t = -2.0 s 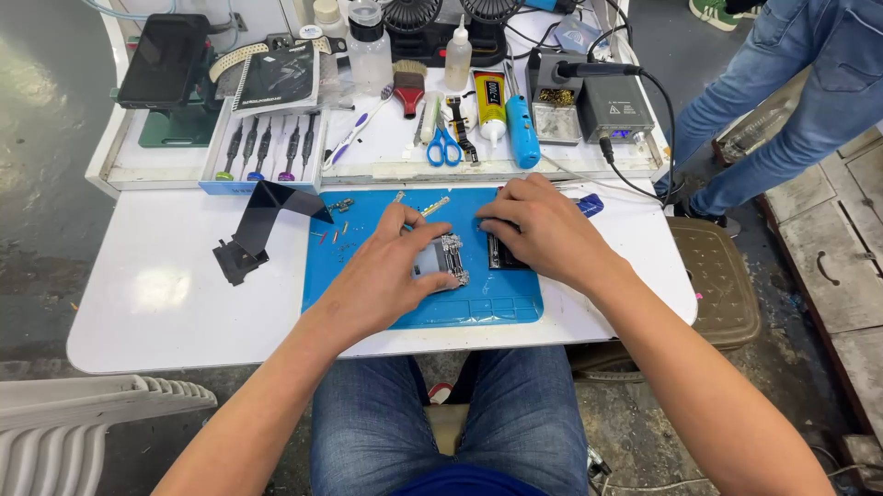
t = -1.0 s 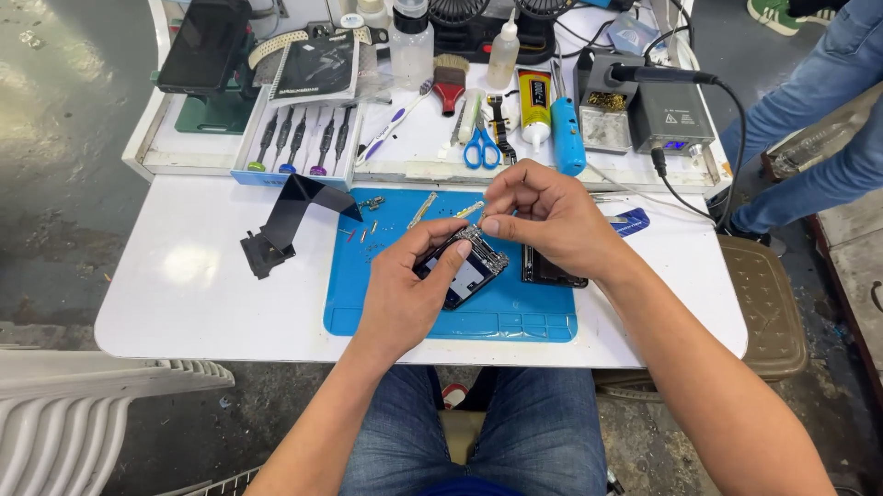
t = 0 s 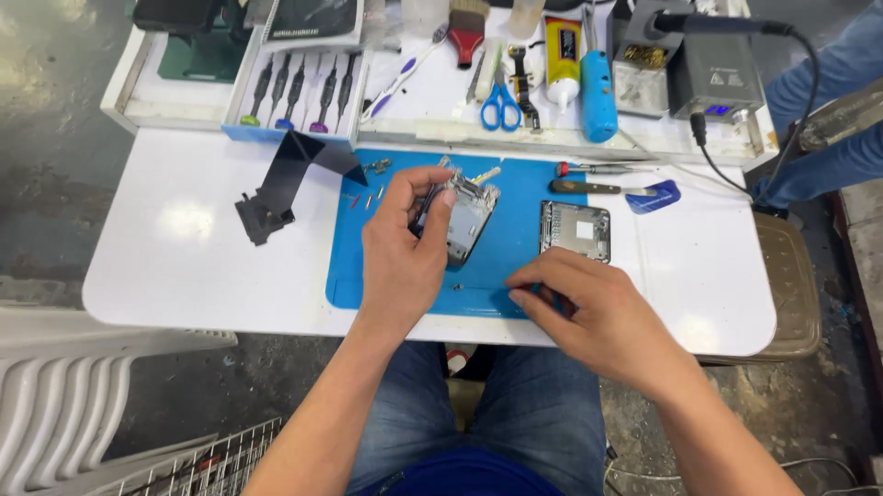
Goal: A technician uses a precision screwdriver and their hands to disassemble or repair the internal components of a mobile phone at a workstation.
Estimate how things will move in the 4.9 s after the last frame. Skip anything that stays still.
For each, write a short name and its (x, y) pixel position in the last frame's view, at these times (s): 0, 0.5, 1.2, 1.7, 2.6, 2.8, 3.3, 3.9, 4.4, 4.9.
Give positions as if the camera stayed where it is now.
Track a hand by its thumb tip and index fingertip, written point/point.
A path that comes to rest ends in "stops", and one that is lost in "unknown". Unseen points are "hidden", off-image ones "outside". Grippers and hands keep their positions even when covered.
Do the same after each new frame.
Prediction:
phone frame half with hinge: (457, 220) (450, 220) (465, 241) (464, 236) (470, 239) (473, 234) (478, 242) stops
tiny metal hinge piece: (457, 287) (470, 253) (489, 205) (484, 205) (496, 195) (501, 196) (511, 216) (517, 233) stops
left hand: (442, 197)/(453, 182) (432, 198)/(439, 178) (475, 211)/(487, 203) (473, 215)/(481, 212) (474, 225)/(478, 214) (481, 224)/(480, 185) (494, 236)/(499, 210) (504, 241)/(498, 223) (502, 236)/(507, 219) (504, 238)/(506, 221)
right hand: (518, 294)/(500, 286) (470, 291)/(466, 288) (506, 207)/(497, 219) (492, 208)/(487, 204) (505, 197)/(505, 185) (511, 199)/(507, 186) (520, 223)/(512, 209) (532, 241)/(520, 232) (530, 241)/(518, 229) (526, 237)/(513, 222)

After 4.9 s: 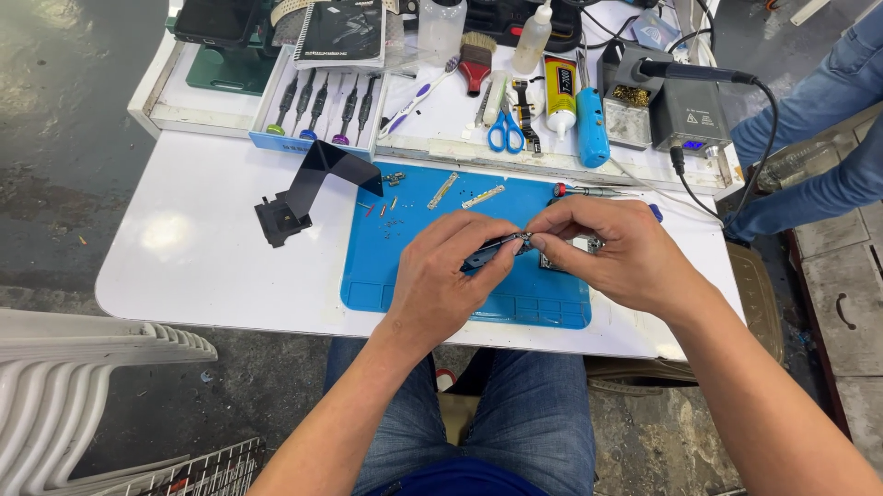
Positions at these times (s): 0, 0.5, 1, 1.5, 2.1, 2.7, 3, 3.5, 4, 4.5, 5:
phone frame half with hinge: (494, 249) (497, 249) (498, 251) (497, 251) (496, 249) (503, 240) (525, 193) (523, 159) (527, 154) (525, 167) (527, 160)
tiny metal hinge piece: (526, 236) (529, 238) (529, 241) (530, 244) (527, 239) (530, 218) (550, 159) (547, 142) stops
left hand: (519, 241)/(521, 226) (518, 240)/(522, 228) (517, 243)/(524, 228) (518, 243)/(525, 228) (517, 242)/(521, 229) (519, 219)/(523, 216) (544, 152)/(548, 159) (540, 129)/(546, 136) (543, 136)/(556, 126) (542, 135)/(554, 136) (544, 135)/(553, 139)
right hand: (537, 243)/(526, 229) (541, 244)/(529, 232) (548, 247)/(529, 238) (540, 244)/(525, 238) (538, 240)/(524, 234) (540, 220)/(534, 215) (564, 157)/(555, 160) (559, 137)/(552, 139) (561, 146)/(556, 141) stops

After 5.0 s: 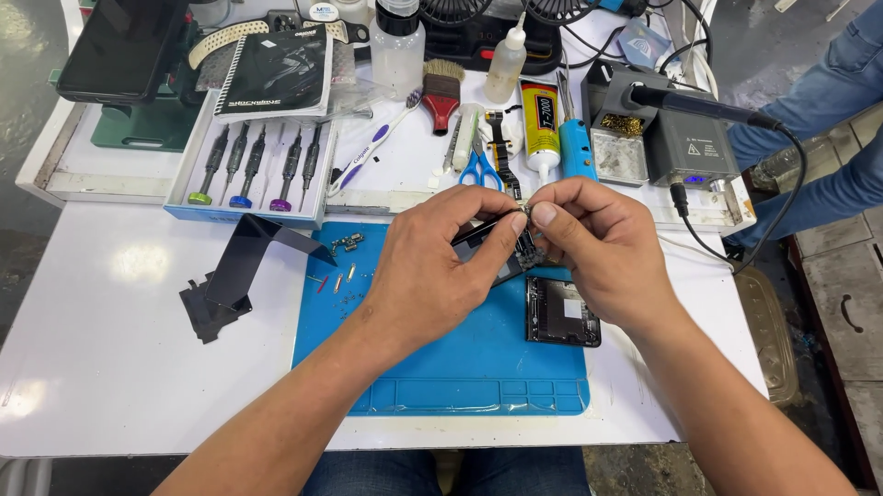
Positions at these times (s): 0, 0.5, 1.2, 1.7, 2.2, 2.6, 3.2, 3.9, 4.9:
phone frame half with hinge: (497, 247) (495, 247) (498, 242) (487, 247) (480, 281) (478, 339) (474, 334) (476, 333) (480, 329)
black and silver phone frame half: (563, 311) (563, 311) (563, 311) (563, 311) (563, 311) (565, 317) (551, 333) stops
left hand: (516, 216)/(528, 218) (514, 216)/(523, 214) (521, 221)/(533, 208) (513, 205)/(523, 201) (516, 235)/(517, 254) (518, 311)/(516, 304) (519, 334)/(510, 292) (511, 383)/(532, 338) (508, 384)/(533, 369)
right hand: (544, 209)/(534, 206) (542, 210)/(538, 202) (541, 225)/(544, 210) (523, 232)/(526, 198) (581, 279)/(568, 255) (577, 364)/(569, 287) (569, 378)/(558, 317) (576, 377)/(563, 326) (575, 380)/(569, 319)

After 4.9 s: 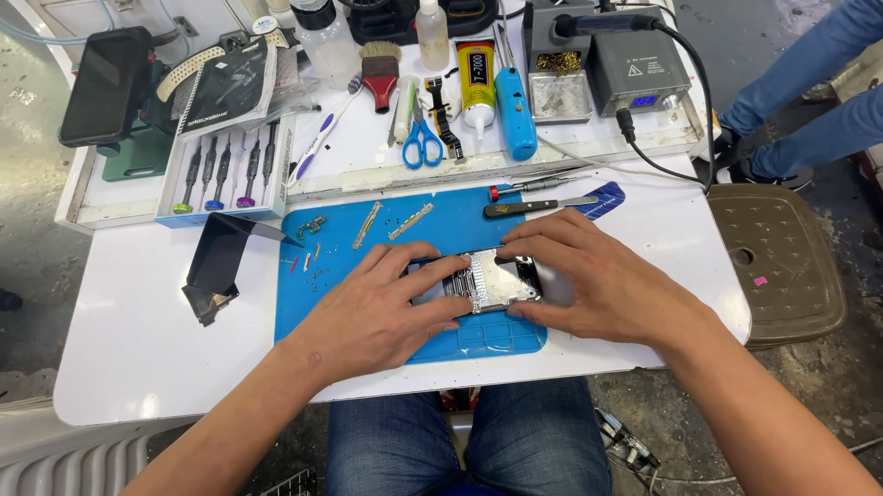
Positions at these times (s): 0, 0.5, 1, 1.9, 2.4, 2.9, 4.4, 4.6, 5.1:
red-capped precision screwdriver: (527, 187) (527, 187) (527, 187) (327, 209) (315, 223) (363, 200) (496, 211) (488, 219) (468, 234)
left hand: (452, 327)/(467, 308) (450, 321)/(471, 307) (473, 337)/(462, 311) (463, 351)/(442, 331) (463, 345)/(440, 340) (466, 350)/(448, 324) (480, 340)/(453, 277) stops
right hand: (512, 314)/(497, 258) (511, 312)/(498, 260) (555, 172)/(546, 176) (299, 225)/(290, 149) (293, 243)/(278, 174) (332, 210)/(337, 132) (476, 216)/(500, 155) (473, 233)/(481, 169) (454, 238)/(440, 202)

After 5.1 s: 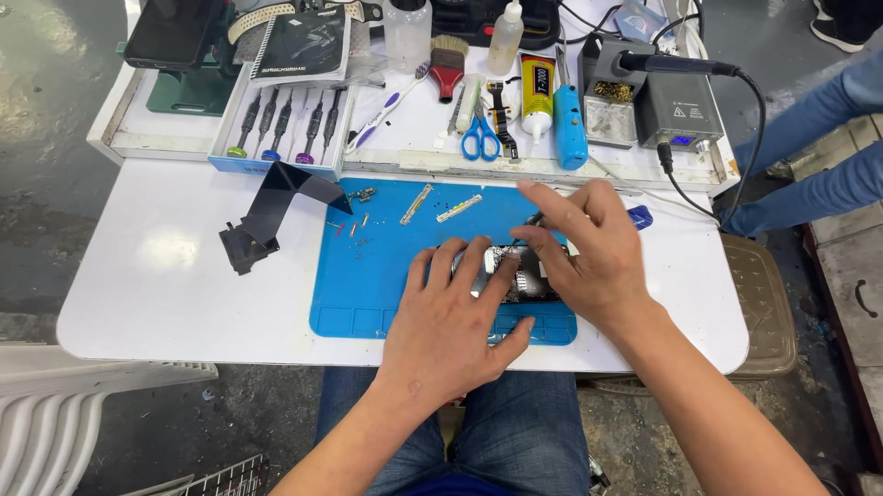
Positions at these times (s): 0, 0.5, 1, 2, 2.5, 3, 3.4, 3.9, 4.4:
red-capped precision screwdriver: (533, 223) (526, 227) (524, 227) (374, 199) (416, 198) (573, 265) (599, 263) stops
left hand: (530, 322)/(513, 254) (531, 323)/(508, 257) (534, 329)/(516, 276) (503, 344)/(497, 343) (481, 350)/(480, 360) (498, 301)/(507, 267) (496, 304)/(515, 294) (492, 305)/(515, 295) (495, 311)/(514, 287)
right hand: (522, 224)/(528, 186) (535, 221)/(524, 191) (538, 220)/(522, 195) (353, 218)/(360, 140) (392, 220)/(412, 133) (549, 280)/(598, 216) (580, 268)/(642, 212) (583, 268)/(640, 211) (581, 260)/(630, 205)

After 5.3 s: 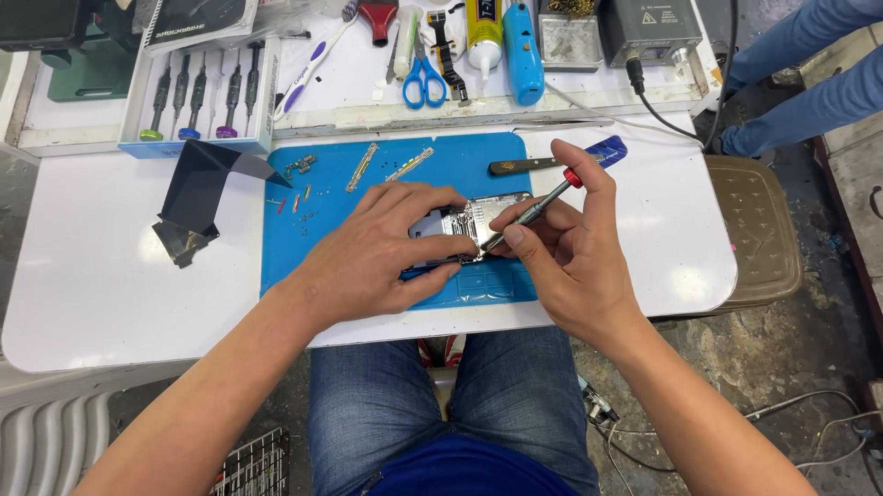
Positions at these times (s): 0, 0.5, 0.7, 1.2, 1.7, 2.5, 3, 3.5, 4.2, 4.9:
red-capped precision screwdriver: (530, 214) (524, 221) (521, 224) (520, 227) (515, 234) (493, 238) (493, 230) (491, 194) (312, 152) (504, 161)
left hand: (459, 267)/(476, 251) (457, 265)/(476, 251) (455, 266)/(474, 251) (455, 266)/(474, 251) (452, 266)/(473, 248) (447, 270)/(463, 255) (492, 334)/(462, 256) (491, 349)/(465, 269) (496, 355)/(455, 279) (493, 359)/(456, 268)
right hand: (512, 232)/(552, 151) (506, 241)/(543, 163) (502, 244)/(541, 169) (504, 248)/(538, 178) (501, 253)/(528, 189) (490, 237)/(481, 192) (503, 233)/(487, 198) (467, 214)/(541, 110) (302, 187)/(296, 91) (484, 183)/(543, 81)

